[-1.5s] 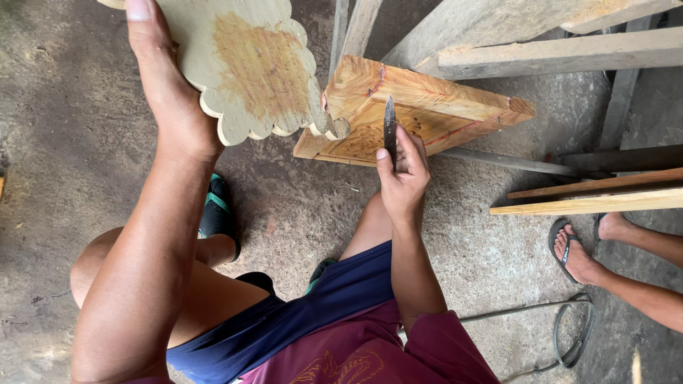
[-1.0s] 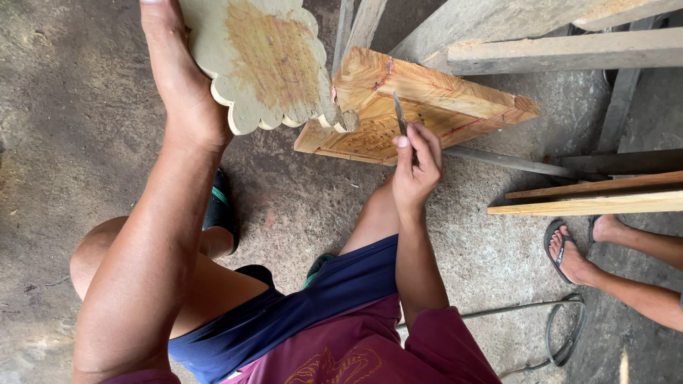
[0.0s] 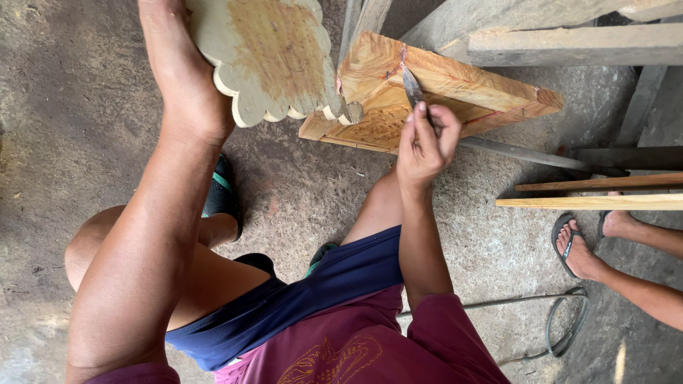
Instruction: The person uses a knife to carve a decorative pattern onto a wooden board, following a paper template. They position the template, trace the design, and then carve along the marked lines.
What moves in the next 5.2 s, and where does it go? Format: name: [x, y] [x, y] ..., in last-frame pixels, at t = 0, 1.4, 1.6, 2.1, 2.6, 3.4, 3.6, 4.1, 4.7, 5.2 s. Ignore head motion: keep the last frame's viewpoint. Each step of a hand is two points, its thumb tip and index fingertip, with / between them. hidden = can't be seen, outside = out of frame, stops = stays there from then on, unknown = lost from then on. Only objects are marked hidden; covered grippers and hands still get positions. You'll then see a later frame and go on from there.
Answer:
scalloped wooden palette board: [267, 45] [276, 60] [277, 62] [278, 62] [278, 62] [279, 65] [279, 67] [288, 67] [282, 71] [285, 74]
left hand: [168, 3]/outside [188, 18]/[211, 13] [189, 20]/[211, 16] [190, 22]/[214, 22] [193, 23]/[217, 27] [196, 30]/[221, 39] [196, 30]/[222, 41] [206, 25]/[238, 44] [199, 32]/[234, 47] [204, 37]/[236, 57]
right hand: [412, 115]/[418, 101] [419, 116]/[422, 99] [424, 116]/[425, 99] [418, 114]/[421, 95] [414, 116]/[415, 95] [424, 119]/[420, 96] [429, 118]/[426, 96] [435, 112]/[434, 93] [433, 107]/[431, 89] [429, 108]/[426, 90]

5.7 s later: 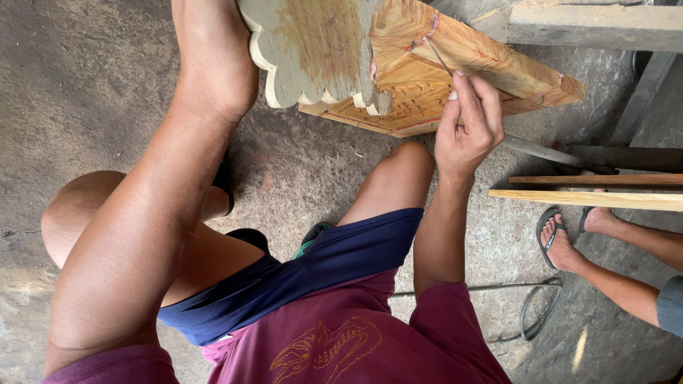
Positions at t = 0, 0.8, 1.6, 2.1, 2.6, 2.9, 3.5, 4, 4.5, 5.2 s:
scalloped wooden palette board: [307, 32] [309, 23] [306, 17] [280, 1] outside outside outside outside outside outside
small steel knife: [448, 69] [471, 64] [487, 68] [454, 70] [437, 82] [410, 130] [405, 135] [413, 98] [397, 118] [421, 129]
left hand: outside/[257, 10] outside outside outside outside outside outside outside outside outside
right hand: [459, 91]/[461, 71] [486, 92]/[487, 65] [484, 83]/[481, 63] [453, 95]/[462, 76] [443, 103]/[452, 87] [397, 133]/[413, 121] [394, 131]/[404, 114] [407, 97]/[465, 65] [379, 113]/[386, 117] [401, 133]/[392, 133]

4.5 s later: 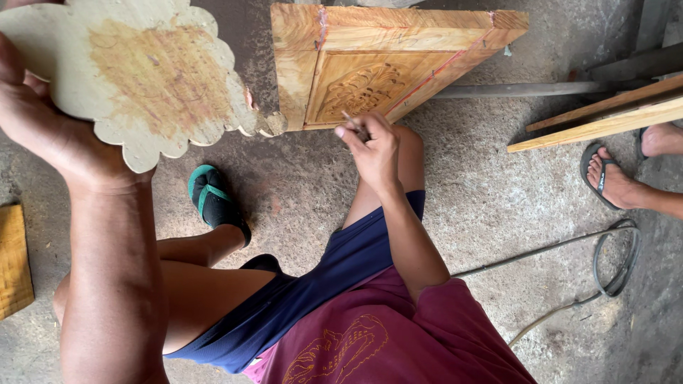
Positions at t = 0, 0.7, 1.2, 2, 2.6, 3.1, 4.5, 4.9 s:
scalloped wooden palette board: [139, 77] [152, 66] [161, 68] [161, 68] [159, 68] [157, 67] [144, 80] [145, 79]
small steel knife: [357, 126] [382, 129] [433, 73] [451, 96] [402, 84] [398, 83] [409, 119] [405, 123]
left hand: outside/[48, 13] [16, 65]/[71, 11] [30, 59]/outside [29, 62]/[86, 4] [24, 65]/outside [18, 64]/outside [0, 80]/[56, 28] [4, 74]/[62, 40]
right hand: [340, 128]/[348, 129] [365, 139]/[355, 142] [428, 64]/[416, 33] [428, 92]/[424, 71] [395, 70]/[427, 28] [390, 72]/[431, 31] [376, 117]/[378, 110] [377, 118]/[374, 112]

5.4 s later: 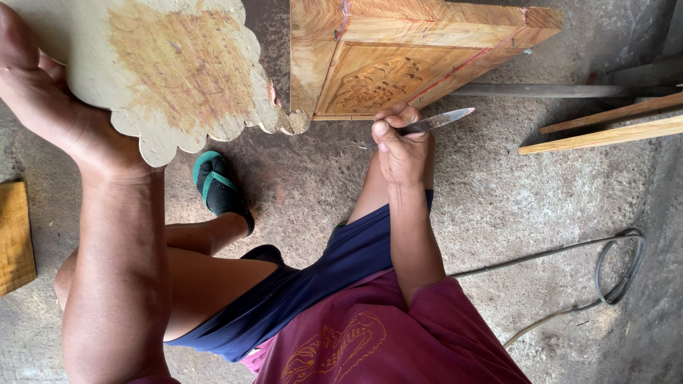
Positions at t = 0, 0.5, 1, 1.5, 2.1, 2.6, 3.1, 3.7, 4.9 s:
scalloped wooden palette board: [158, 66] [158, 70] [170, 62] [194, 76] [194, 76] [201, 74] [190, 51] hidden hidden
small steel knife: [423, 126] [423, 123] [386, 125] [339, 133] [316, 130] [314, 129] [390, 113] [477, 91] [515, 54]
left hand: [11, 51]/[72, 25] [10, 67]/[72, 14] [58, 55]/[125, 12] [70, 27]/outside [84, 47]/[159, 3] [93, 48]/[163, 1] [67, 37]/outside unknown
right hand: [382, 126]/[393, 124] [401, 122]/[394, 107] [353, 131]/[350, 112] [345, 145]/[348, 125] [336, 149]/[330, 132] [332, 145]/[327, 129] [394, 135]/[396, 119] [484, 118]/[485, 100] [535, 77]/[522, 61]

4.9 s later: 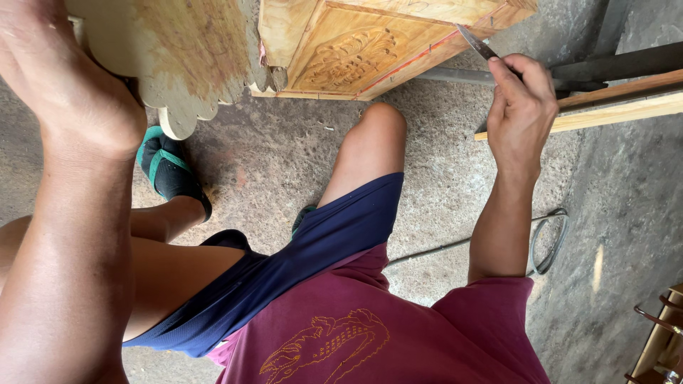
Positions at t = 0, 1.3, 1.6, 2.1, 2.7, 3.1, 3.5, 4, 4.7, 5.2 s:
small steel knife: [488, 53] [445, 97] [448, 101] [460, 84] [460, 81] [461, 81] [460, 80] [456, 81] [456, 76] [445, 80]
right hand: [503, 79]/[493, 62] [451, 109]/[452, 103] [447, 115]/[460, 93] [455, 108]/[477, 80] [454, 104]/[475, 78] [453, 99]/[476, 72] [453, 99]/[473, 72] [452, 100]/[470, 76] [451, 99]/[470, 74] [439, 103]/[455, 77]

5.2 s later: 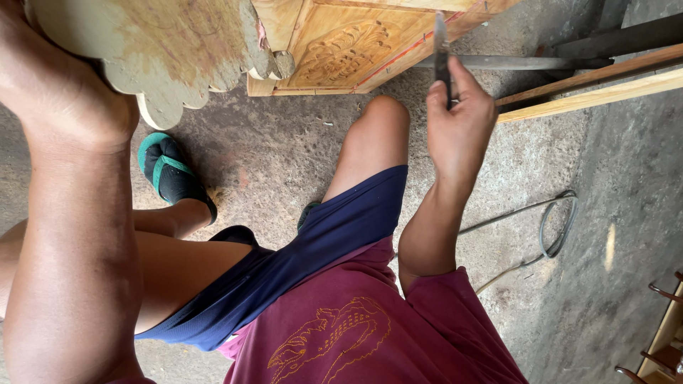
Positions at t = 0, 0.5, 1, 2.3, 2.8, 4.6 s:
small steel knife: [442, 58] [436, 77] [489, 96] [388, 101] [360, 105] [379, 26]
right hand: [436, 83]/[452, 54] [429, 108]/[453, 75] [466, 111]/[481, 100] [385, 115]/[391, 102] [361, 119]/[365, 100] [404, 49]/[391, 34]

